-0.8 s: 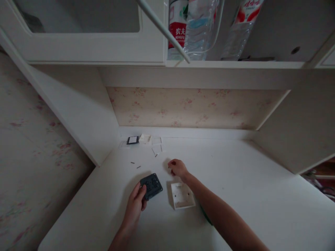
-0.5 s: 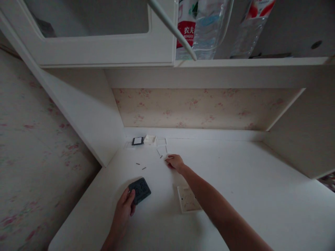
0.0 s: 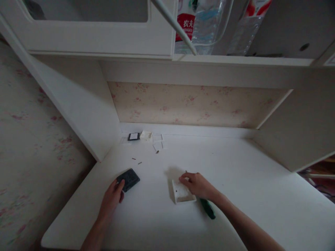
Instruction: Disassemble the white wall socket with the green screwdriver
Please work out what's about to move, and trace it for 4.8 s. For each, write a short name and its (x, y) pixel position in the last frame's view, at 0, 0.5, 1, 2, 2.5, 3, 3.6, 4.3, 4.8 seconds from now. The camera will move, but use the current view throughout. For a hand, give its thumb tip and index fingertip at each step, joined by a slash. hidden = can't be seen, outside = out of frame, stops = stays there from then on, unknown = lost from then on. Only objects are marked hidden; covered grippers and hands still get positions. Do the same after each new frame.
dark square socket module: (128, 180) (127, 177) (127, 175) (146, 174) (149, 151) (149, 145) stops
white socket back box: (183, 190) (178, 191) (146, 201) (177, 154) (177, 140) (173, 137) stops
green screwdriver: (205, 204) (205, 204) (205, 204) (205, 204) (205, 204) (205, 204) (200, 199) (124, 191) (118, 190)
left hand: (126, 180)/(124, 188) (123, 184)/(117, 178) (119, 186)/(121, 178) (144, 182)/(141, 177) (149, 157)/(147, 153) (150, 151)/(149, 148) (172, 192)/(170, 187) (123, 196)/(124, 188) (118, 195)/(114, 186)
right hand: (181, 178)/(180, 181) (185, 203)/(185, 208) (156, 223)/(151, 216) (181, 160)/(180, 162) (177, 149)/(178, 146) unknown

